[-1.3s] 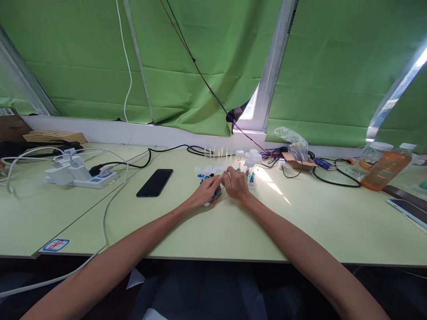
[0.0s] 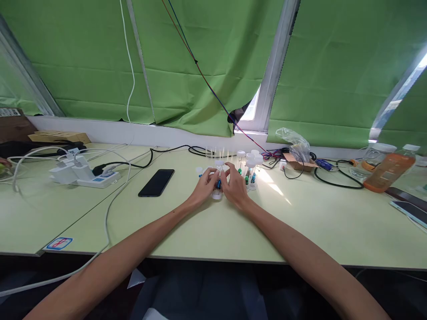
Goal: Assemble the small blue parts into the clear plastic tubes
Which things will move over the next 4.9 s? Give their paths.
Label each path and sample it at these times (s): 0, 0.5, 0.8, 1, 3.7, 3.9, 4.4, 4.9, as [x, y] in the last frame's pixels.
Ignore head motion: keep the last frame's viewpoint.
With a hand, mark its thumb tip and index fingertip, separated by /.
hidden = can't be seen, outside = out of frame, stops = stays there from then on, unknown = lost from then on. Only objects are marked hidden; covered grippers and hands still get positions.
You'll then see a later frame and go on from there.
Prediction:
clear plastic tube with white cap and blue parts: [218, 182] [221, 181] [221, 181] [222, 181] hidden [218, 166] [226, 165] [225, 166]
left hand: [221, 172]/[221, 175] [224, 177]/[221, 173] [224, 180]/[224, 173] [224, 181]/[224, 175] unknown
right hand: [223, 172]/[224, 164] [221, 173]/[222, 168] [220, 174]/[223, 166] [220, 174]/[224, 165] [199, 204]/[202, 207] [201, 202]/[199, 203] stops

